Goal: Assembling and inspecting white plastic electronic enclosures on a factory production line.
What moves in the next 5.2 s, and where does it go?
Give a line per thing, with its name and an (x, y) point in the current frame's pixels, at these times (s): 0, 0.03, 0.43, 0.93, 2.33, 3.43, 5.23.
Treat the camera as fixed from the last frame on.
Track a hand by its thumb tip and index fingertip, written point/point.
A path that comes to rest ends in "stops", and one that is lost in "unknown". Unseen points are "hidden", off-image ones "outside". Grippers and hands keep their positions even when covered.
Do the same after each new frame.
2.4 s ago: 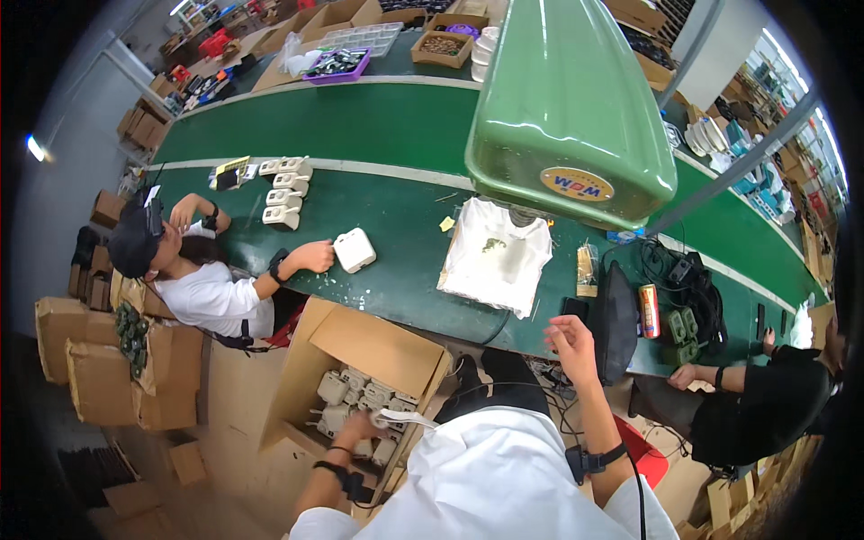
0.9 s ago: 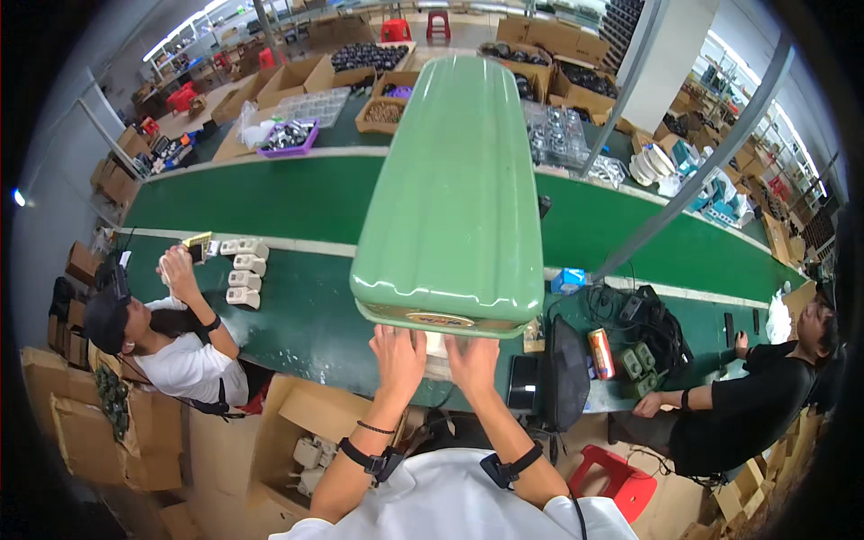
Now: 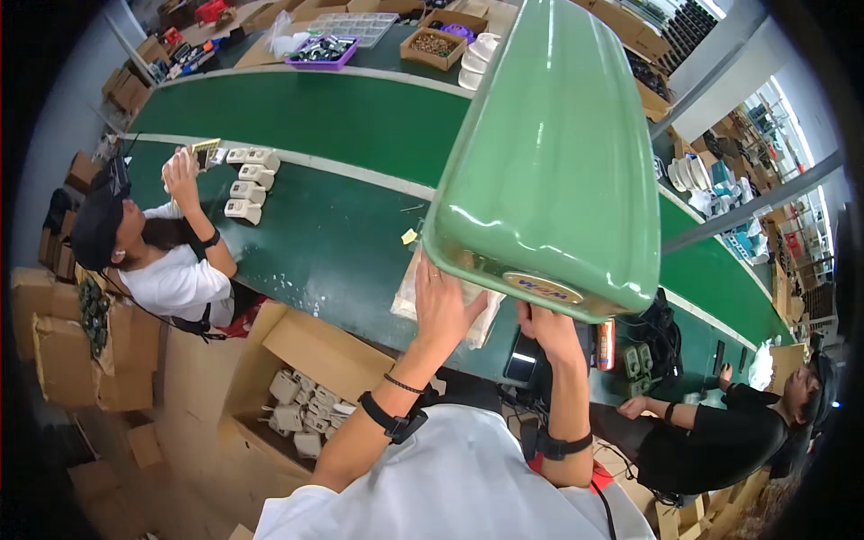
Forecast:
white plastic speaker enclosure: (471, 293) (471, 293) (436, 231) hidden (620, 477) (514, 505) hidden
left hand: (484, 295)/(459, 255) (484, 296)/(458, 254) (490, 301)/(471, 264) (480, 303)/(472, 281) (446, 400)/(427, 335) (472, 509)/(495, 472) unknown
right hand: (523, 296)/(517, 289) (523, 292)/(521, 284) (590, 270)/(579, 259) (606, 323)/(597, 310) (509, 327)/(514, 324) (552, 482)/(584, 477) (506, 318)/(508, 318)

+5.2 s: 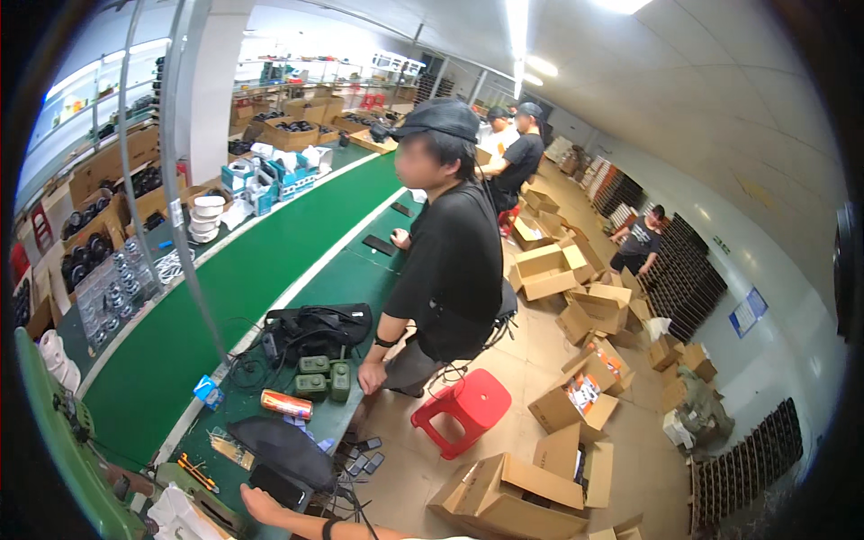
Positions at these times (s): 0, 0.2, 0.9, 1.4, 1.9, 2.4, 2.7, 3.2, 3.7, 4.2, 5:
right hand: (242, 498)/(243, 495) (241, 500)/(237, 492) (282, 494)/(280, 492) (282, 500)/(282, 500) (291, 523)/(295, 524) (305, 524)/(306, 521) (285, 535)/(287, 530) outside outside/(207, 531) outside/(192, 520) (130, 465)/(125, 470)

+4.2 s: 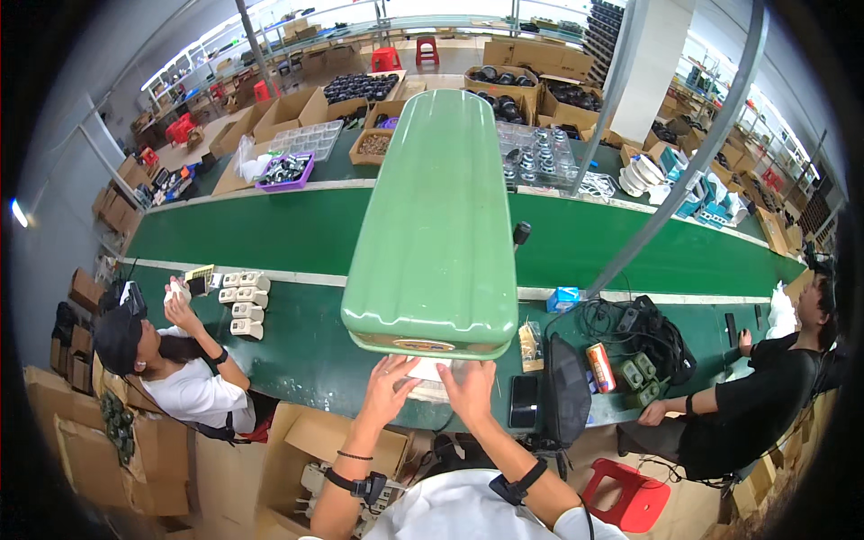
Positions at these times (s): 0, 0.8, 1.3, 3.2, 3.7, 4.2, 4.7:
white plastic speaker enclosure: (428, 370) (434, 352) (429, 349) (418, 406) (435, 499) (437, 499) (423, 478)
thin wooden pick: hidden hidden hidden hidden (533, 493) (502, 496) (463, 473)
left hand: (419, 381)/(419, 358) (450, 357)/(412, 331) (454, 367)/(420, 341) (407, 415)/(406, 393) outside/(416, 483) (455, 535)/(421, 487) (439, 507)/(416, 463)
right hand: (442, 366)/(465, 352) (537, 297)/(520, 291) (517, 334)/(517, 320) (499, 382)/(507, 371) (549, 482)/(559, 463) (520, 499)/(529, 481) (477, 488)/(472, 484)

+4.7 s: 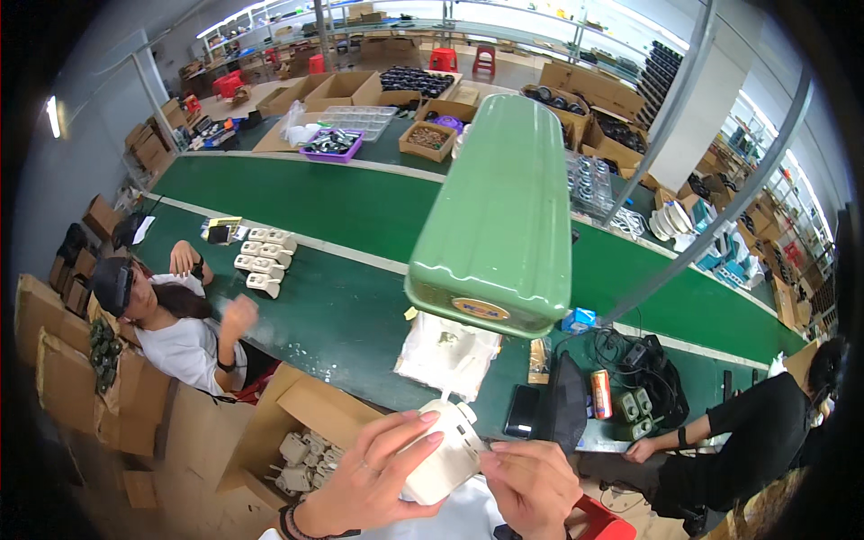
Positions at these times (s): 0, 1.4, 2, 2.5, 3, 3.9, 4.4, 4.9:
white plastic speaker enclosure: (440, 454) (352, 350) (218, 309) stops
white plastic speaker enclosure: hidden hidden hidden hidden hidden (351, 510) (371, 443) (452, 351)
thin wooden pick: (485, 452) (500, 397) hidden hidden hidden hidden hidden hidden
open cardboard box: (304, 445) (304, 445) (304, 445) (304, 445) (305, 462) (309, 472) (304, 449) (304, 449)
left hand: (443, 489)/(441, 435) (357, 354)/(334, 339) (339, 352)/(315, 341) (326, 469)/(323, 471) (309, 487)/(292, 496) (361, 513)/(343, 519) (364, 466)/(355, 408) (442, 368)/(441, 338)
right hand: (494, 471)/(494, 463) (513, 391)/(517, 385) (512, 391)/(516, 384) (481, 421)/(478, 417) (386, 469)/(373, 456) (416, 474)/(408, 459) (395, 433)/(387, 414) (465, 361)/(481, 351)

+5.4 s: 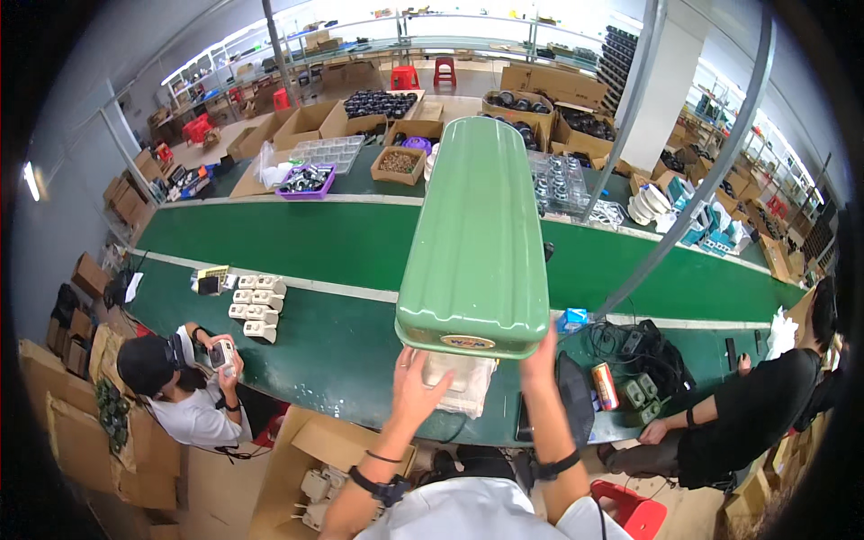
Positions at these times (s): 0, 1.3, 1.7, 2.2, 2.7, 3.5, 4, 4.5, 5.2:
white plastic speaker enclosure: (448, 370) hidden hidden (450, 368) (421, 388) (478, 499) (470, 500) (453, 473) (330, 361)
thin wooden pick: hidden hidden hidden hidden hidden (542, 500) (527, 499) (488, 466) hidden
left hand: (457, 376)/(439, 348) (469, 380)/(457, 361) (471, 385)/(462, 372) (461, 381)/(433, 345) (390, 379)/(425, 381) (482, 539)/(471, 484) (480, 539)/(471, 487) (455, 503)/(455, 456) (350, 368)/(313, 357)
right hand: (522, 316)/(524, 304) (525, 265)/(528, 263) (500, 307)/(521, 298) (566, 263)/(546, 267) (495, 402)/(504, 386) (559, 500)/(582, 482) (540, 502)/(562, 494) (493, 478)/(499, 477) (508, 400)/(512, 397)

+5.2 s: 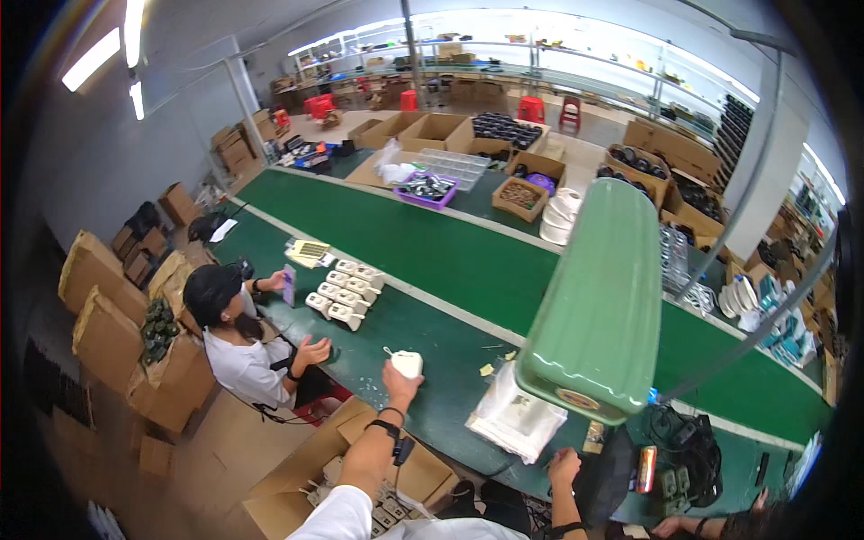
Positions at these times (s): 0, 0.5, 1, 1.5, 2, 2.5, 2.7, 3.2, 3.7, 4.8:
white plastic speaker enclosure: hidden hidden (324, 496) (367, 475) (524, 427) (522, 405) (526, 410) (534, 403) (531, 404) (534, 412)
left hand: (422, 377)/(391, 356) (312, 454)/(309, 450) (348, 507)/(317, 491) (369, 481)/(358, 452) (508, 448)/(505, 412) (508, 423)/(509, 391) (521, 429)/(513, 388) (543, 422)/(524, 381) (543, 421)/(521, 382) (539, 428)/(521, 385)
right hand: (556, 454)/(560, 453) (576, 446)/(583, 439) (571, 463)/(577, 456) (467, 505)/(483, 467) (542, 432)/(552, 425) (536, 416)/(555, 405) (600, 390)/(612, 377) (647, 402)/(649, 382) (607, 397)/(602, 392) (661, 367)/(655, 352)

